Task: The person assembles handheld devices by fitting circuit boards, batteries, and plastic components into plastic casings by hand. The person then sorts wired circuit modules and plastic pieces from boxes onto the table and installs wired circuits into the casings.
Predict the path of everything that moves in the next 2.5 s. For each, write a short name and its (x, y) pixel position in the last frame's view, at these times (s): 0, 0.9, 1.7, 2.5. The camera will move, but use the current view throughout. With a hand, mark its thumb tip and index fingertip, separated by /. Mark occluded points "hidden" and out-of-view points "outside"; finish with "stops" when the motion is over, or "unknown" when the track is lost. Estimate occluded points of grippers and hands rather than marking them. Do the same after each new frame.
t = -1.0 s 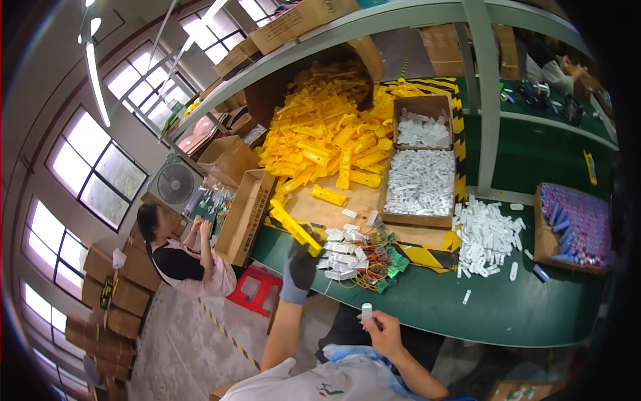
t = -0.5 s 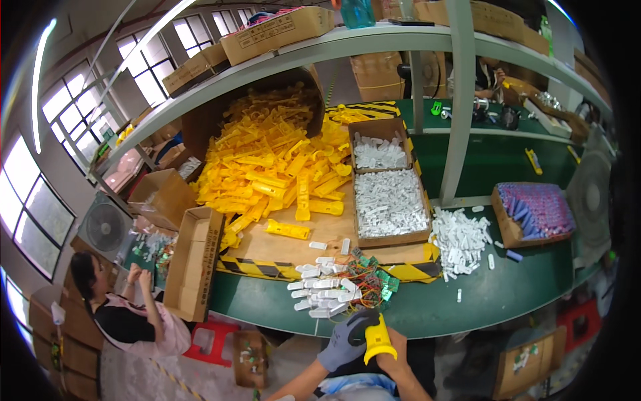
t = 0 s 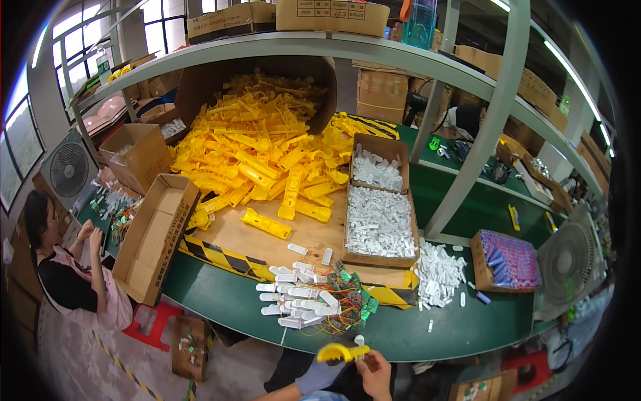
yellow plastic casing: (340, 353) (362, 350) (406, 307) (396, 260)
wired circuit module with white plastic piece: (360, 342) (370, 389) (400, 380) (414, 347)
left hand: (351, 362)/(351, 351) (364, 369)/(363, 348) (406, 332)/(405, 304) (407, 280)/(401, 241)
right hand: (355, 362)/(358, 352) (392, 380)/(395, 379) (400, 382)/(418, 372) (405, 353)/(411, 340)

